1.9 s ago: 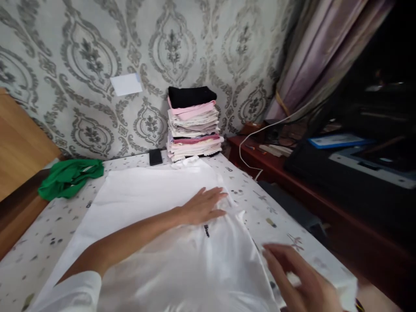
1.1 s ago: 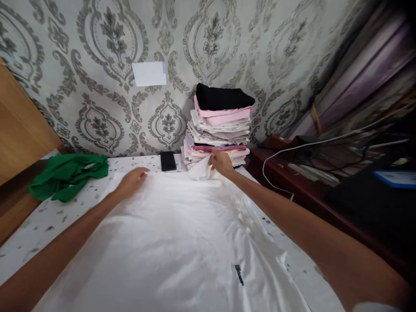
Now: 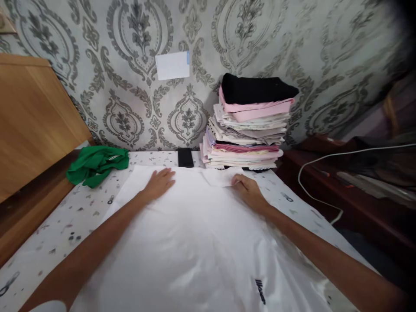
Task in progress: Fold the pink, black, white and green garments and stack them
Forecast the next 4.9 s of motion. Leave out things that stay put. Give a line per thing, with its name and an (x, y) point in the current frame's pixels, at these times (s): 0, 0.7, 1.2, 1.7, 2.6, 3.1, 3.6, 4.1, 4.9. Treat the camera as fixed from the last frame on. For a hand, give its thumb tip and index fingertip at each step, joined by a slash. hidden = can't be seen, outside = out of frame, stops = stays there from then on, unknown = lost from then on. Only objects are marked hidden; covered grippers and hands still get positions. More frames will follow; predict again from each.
left hand: (173, 180)/(175, 174) (198, 190)/(202, 183) (212, 180)/(208, 164) (211, 153)/(217, 152) (234, 169)/(225, 171) (232, 148)/(226, 152) unknown
right hand: (236, 183)/(230, 183) (231, 149)/(231, 142) (227, 164)/(224, 156) (226, 183)/(222, 184) (224, 186)/(218, 184) (235, 181)/(228, 176) (246, 167)/(238, 177) (235, 180)/(241, 172) (204, 191)/(201, 183)

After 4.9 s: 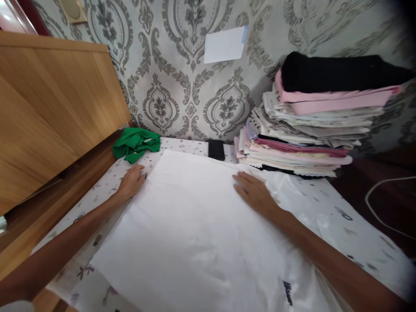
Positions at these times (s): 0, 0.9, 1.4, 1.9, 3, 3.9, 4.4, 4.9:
white t-shirt: (211, 225) (204, 229) (205, 227) (203, 230) (199, 232) (194, 265) (203, 263) (202, 254)
left hand: (145, 176)/(146, 170) (145, 178)/(145, 179) (126, 230)/(122, 234) (122, 225)/(116, 226) (111, 229)/(108, 227) unknown
right hand: (235, 186)/(233, 177) (159, 184)/(156, 180) (147, 184)/(145, 177) (146, 185)/(145, 177) (98, 267)/(103, 265) (175, 300)/(170, 306) outside outside

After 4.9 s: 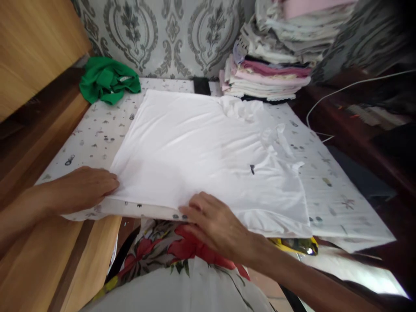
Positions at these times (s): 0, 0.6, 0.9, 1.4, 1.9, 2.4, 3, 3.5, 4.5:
white t-shirt: (205, 154) (208, 152) (203, 151) (204, 152) (208, 150) (204, 161) (205, 160) (198, 165) (203, 162)
left hand: (105, 191)/(107, 198) (170, 143)/(168, 129) (147, 123)/(140, 114) (158, 92)/(161, 90) (154, 85)/(154, 89) (146, 110)/(147, 116) (141, 118)/(142, 120) (171, 107)/(170, 105) (246, 143)/(253, 149)
right hand: (188, 225)/(184, 218) (175, 210)/(170, 206) (212, 153)/(203, 147) (258, 112)/(249, 113) (290, 92)/(281, 88) (292, 129)/(279, 131) (289, 143)/(276, 143) (251, 114)/(248, 110) (273, 151)/(272, 143)

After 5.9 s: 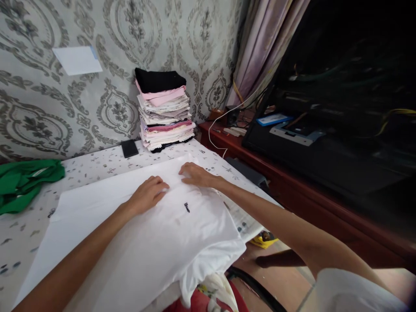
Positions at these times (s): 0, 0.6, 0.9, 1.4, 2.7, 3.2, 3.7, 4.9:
white t-shirt: (140, 227) (137, 228) (139, 228) (138, 229) (132, 227) (133, 232) (130, 208) (145, 197)
left hand: (164, 190)/(169, 187) (180, 197)/(189, 191) (184, 197)/(184, 201) (173, 199)/(174, 202) (133, 292)/(145, 276) unknown
right hand: (183, 178)/(179, 173) (200, 177)/(194, 174) (200, 183)/(198, 183) (195, 183)/(192, 179) (229, 266)/(226, 249) (238, 290)/(219, 274) (191, 160)/(190, 165) (219, 192)/(216, 185)

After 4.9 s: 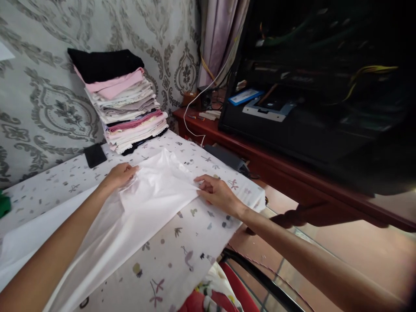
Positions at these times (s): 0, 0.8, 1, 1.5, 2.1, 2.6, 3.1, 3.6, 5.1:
white t-shirt: (114, 217) (116, 216) (116, 214) (111, 218) (109, 224) (110, 223) (112, 221) (113, 219) (109, 220)
left hand: (139, 168)/(132, 174) (143, 157)/(141, 157) (146, 157)/(147, 157) (146, 158)/(146, 159) (115, 190)/(113, 186) (51, 297)/(52, 281) outside outside outside
right hand: (197, 191)/(193, 182) (199, 189)/(195, 183) (199, 188)/(196, 183) (200, 191)/(196, 183) (130, 198)/(126, 185) (125, 192)/(123, 184) (133, 179)/(129, 172) (143, 171)/(143, 164) (105, 220)/(99, 225)

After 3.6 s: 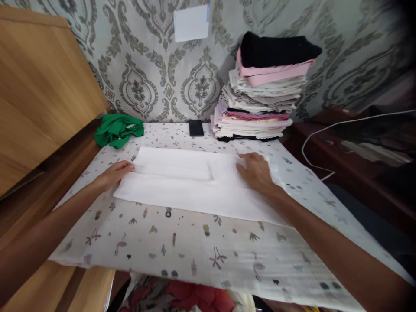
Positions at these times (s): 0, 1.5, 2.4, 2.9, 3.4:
left hand: (136, 165)/(133, 169) (127, 171)/(127, 166) (149, 177)/(149, 166) (217, 162)/(210, 163) (217, 161)/(215, 161)
right hand: (239, 163)/(239, 156) (201, 179)/(192, 179) (258, 172)/(250, 162) (260, 172)/(258, 173) (265, 169)/(261, 163)

